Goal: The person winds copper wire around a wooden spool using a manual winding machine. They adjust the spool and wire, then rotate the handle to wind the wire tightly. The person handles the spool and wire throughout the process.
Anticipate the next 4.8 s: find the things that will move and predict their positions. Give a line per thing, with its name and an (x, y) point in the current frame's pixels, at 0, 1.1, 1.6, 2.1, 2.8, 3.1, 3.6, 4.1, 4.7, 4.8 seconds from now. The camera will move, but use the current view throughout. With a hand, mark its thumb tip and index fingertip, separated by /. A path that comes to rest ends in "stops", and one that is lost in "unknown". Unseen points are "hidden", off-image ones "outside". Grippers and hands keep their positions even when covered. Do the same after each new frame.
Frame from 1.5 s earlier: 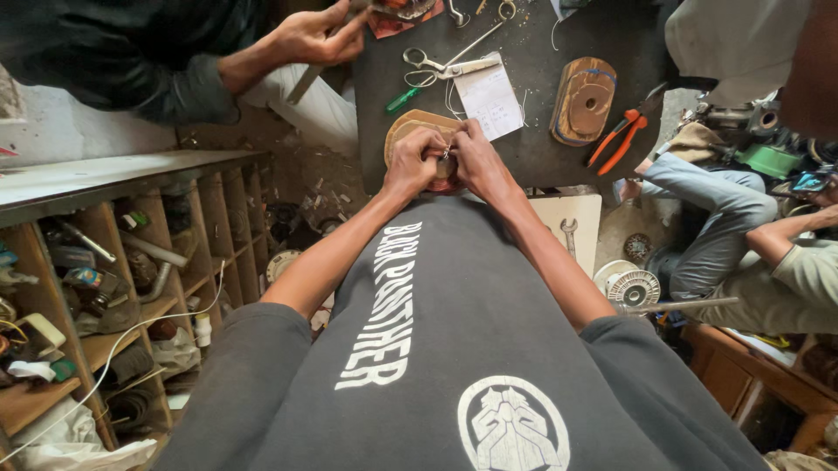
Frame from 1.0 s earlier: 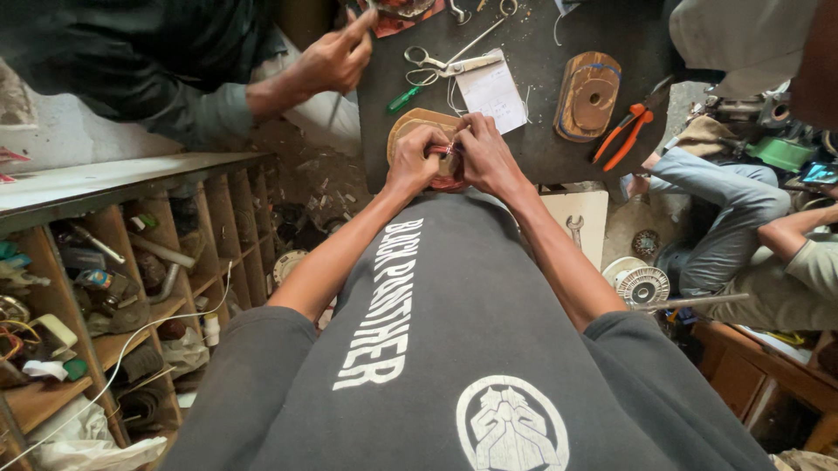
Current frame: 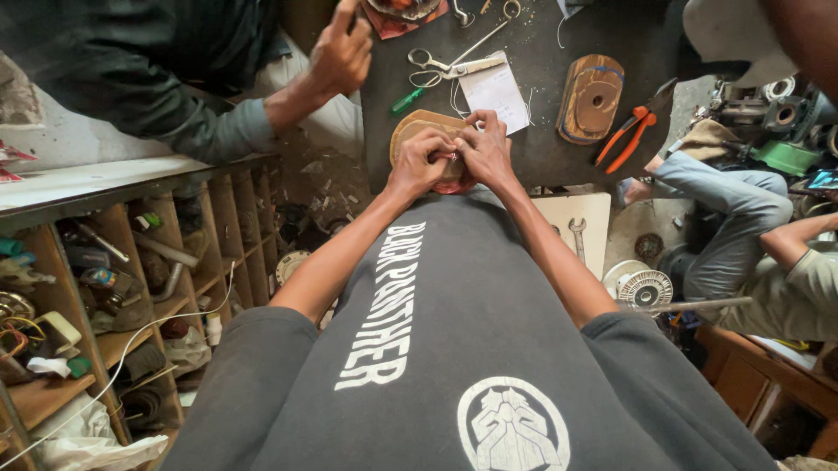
copper wire coil bundle: (450, 178) (451, 176) (451, 178) (452, 172) (467, 191) (469, 192) stops
thick worn wooden spool plate: (433, 140) (433, 140) (433, 140) (433, 140) (433, 140) (443, 144) (486, 93) (657, 99) (615, 85) (615, 83)
left hand: (447, 154)/(450, 150) (445, 156)/(450, 143) (448, 162)/(451, 152) (453, 170)/(459, 140) (463, 199)/(457, 194) (462, 210)/(456, 205) (467, 205)/(458, 199) (469, 200)/(457, 197) stops
right hand: (457, 144)/(462, 144) (462, 150)/(459, 143) (460, 153)/(461, 144) (460, 162)/(460, 152) (473, 156)/(475, 129) (448, 177)/(443, 122) (474, 136)/(512, 83) (622, 108)/(684, 111) (578, 97)/(645, 94) (578, 94)/(645, 93)

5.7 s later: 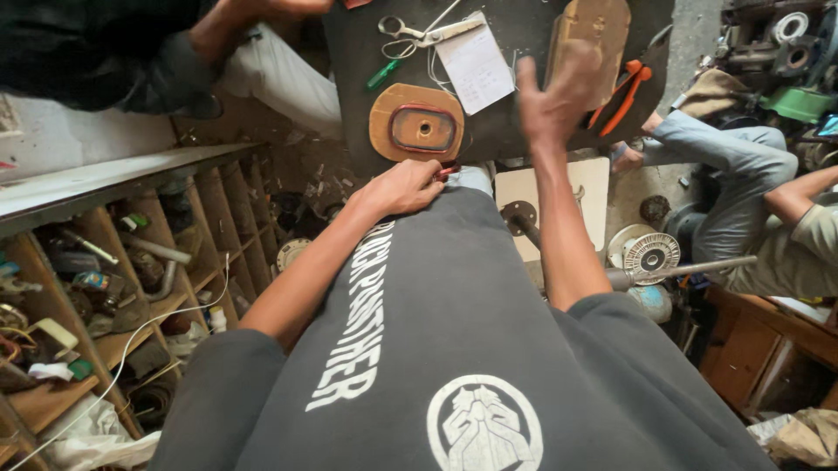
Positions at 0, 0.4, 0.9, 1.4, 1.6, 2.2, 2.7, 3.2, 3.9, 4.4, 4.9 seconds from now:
copper wire coil bundle: (445, 173) (434, 171) (431, 163) (422, 160) (422, 160) (428, 144) (428, 141) (423, 140) (417, 155) (393, 147) (394, 144)
small dark wooden spool core: (424, 130) (424, 130) (424, 130) hidden hidden hidden hidden hidden (421, 132) (469, 108) (596, 67)
left hand: (441, 185)/(433, 179) (424, 181)/(428, 173) (424, 170)/(425, 157) (414, 133)/(404, 95) (406, 147)/(411, 97) (407, 144)/(418, 116) (404, 146)/(416, 118) (401, 143)/(416, 119) (398, 149)/(409, 133) (365, 146)/(376, 124) (364, 149)/(377, 125)
right hand: (525, 60)/(579, 41) (426, 128)/(409, 103) (425, 140)/(407, 111) (423, 137)/(407, 113) (426, 142)/(410, 121) (445, 140)/(459, 124) (442, 139)/(457, 128) (440, 136)/(449, 123) (447, 136)/(443, 115) (489, 121)/(493, 107) (567, 88)/(616, 78)

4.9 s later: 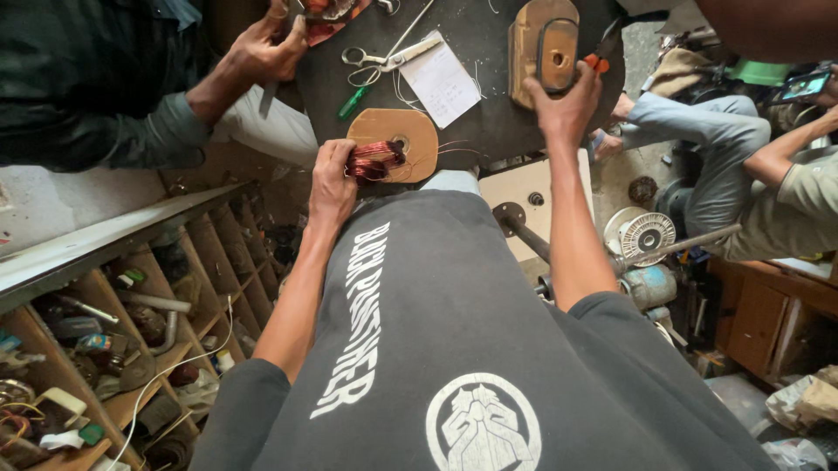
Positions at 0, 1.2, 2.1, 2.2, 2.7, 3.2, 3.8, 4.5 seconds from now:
copper wire coil bundle: (375, 160) (333, 191) (356, 170) (357, 170) (359, 168) (383, 159) (390, 169) (408, 175)
small dark wooden spool core: (558, 56) (540, 47) hidden hidden hidden hidden hidden hidden
large oval wooden spool plate: (395, 143) (384, 140) (539, 41) (543, 37) (540, 33) (540, 52) stops
left hand: (346, 169)/(355, 143) (308, 199)/(315, 174) (327, 176)/(340, 148) (327, 176)/(341, 150) (331, 175)/(343, 146) (371, 157)/(382, 138) (368, 167)/(390, 130) (388, 170)/(405, 125)
right hand: (534, 81)/(579, 64) (397, 177)/(382, 119) (497, 79)/(576, 44) (499, 75)/(577, 41) (496, 72)/(577, 35) (387, 156)/(385, 150) (406, 166)/(397, 159) (413, 153)/(413, 152)

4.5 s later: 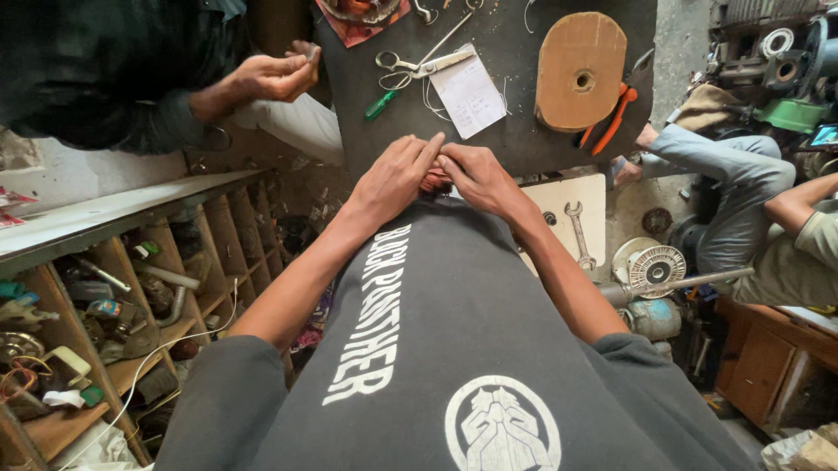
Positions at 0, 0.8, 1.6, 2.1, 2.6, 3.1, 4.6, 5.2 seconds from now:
copper wire coil bundle: (435, 179) (418, 177) (451, 193) (452, 195) (451, 192) (451, 195) (448, 190) (434, 180)
short white tying thread: (526, 16) (526, 16) (526, 16) (526, 16) (526, 16) (526, 16) (526, 16) (503, 55)
left hand: (416, 172)/(439, 130) (395, 178)/(401, 169) (441, 188)/(439, 181) (441, 191)/(439, 183) (442, 188)/(438, 183) (436, 191)/(437, 183) (432, 189)/(435, 180) (417, 181)/(423, 172)
right hand: (443, 158)/(443, 157) (502, 111)/(508, 100) (507, 115)/(511, 95) (499, 120)/(502, 102) (504, 122)/(506, 121) (501, 110)/(498, 103) (505, 58)/(510, 33) (498, 12)/outside

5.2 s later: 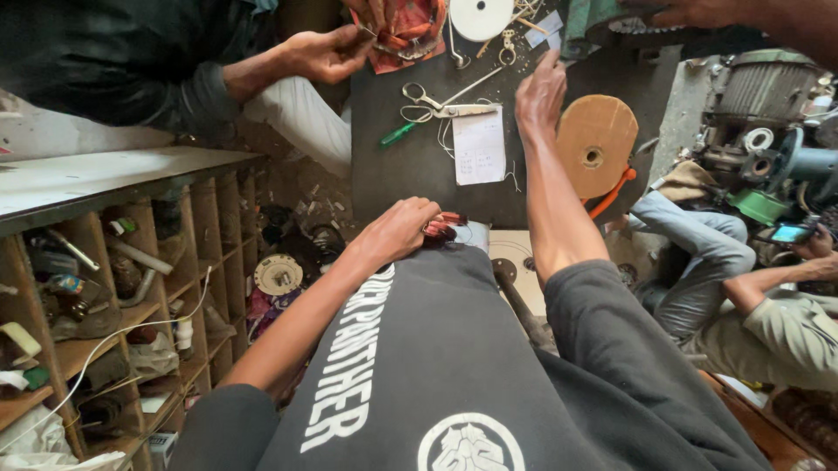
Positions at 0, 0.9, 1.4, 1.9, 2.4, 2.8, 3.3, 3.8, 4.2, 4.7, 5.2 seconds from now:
copper wire coil bundle: (441, 228) (459, 215) (457, 222) (451, 235) (443, 237) (452, 248) (454, 259) (456, 263) (456, 267) (460, 263) (459, 260)
short white tying thread: (536, 129) (487, 200) (469, 197) (456, 203) (460, 213) (464, 221) (469, 231) hidden hidden hidden (469, 237)
left hand: (424, 224)/(432, 217) (448, 216)/(457, 203) (445, 221)/(459, 203) (452, 228)/(454, 211) (430, 230)/(455, 204) (442, 244)/(462, 223) (452, 244)/(463, 231) (442, 252)/(465, 240) (445, 254)/(463, 242) (445, 257)/(463, 243) (455, 248)/(470, 236)
right hand: (536, 72)/(543, 59) (486, 200)/(503, 192) (471, 192)/(494, 201) (465, 209)/(464, 195) (459, 233)/(465, 228) (467, 247)/(471, 239) (470, 246)/(475, 243) (472, 244)/(480, 243) (475, 246)/(478, 247) (484, 233)/(482, 247) (476, 244)/(478, 232)

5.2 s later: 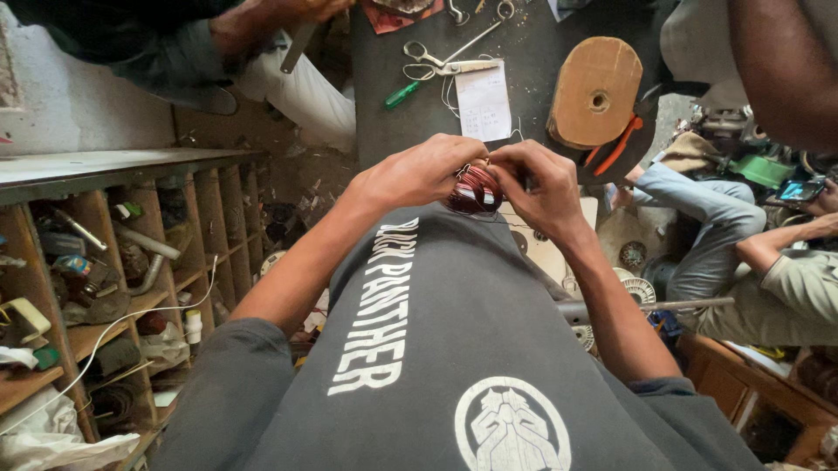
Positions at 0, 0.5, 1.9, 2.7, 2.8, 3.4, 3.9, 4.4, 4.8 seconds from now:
left hand: (470, 177)/(485, 162) (460, 179)/(476, 161) (468, 171)/(484, 146) (471, 170)/(485, 151) (477, 164)/(482, 140) (458, 166)/(482, 155) (466, 172)/(477, 162) (490, 172)/(490, 158) (478, 177)/(499, 163)
right hand: (492, 167)/(494, 153) (484, 161)/(491, 157) (486, 162)/(496, 156) (494, 151)/(498, 161) (494, 151)/(498, 160) (490, 151)/(490, 161) (488, 157)/(494, 164) (514, 160)/(509, 163) (500, 172)/(505, 164)

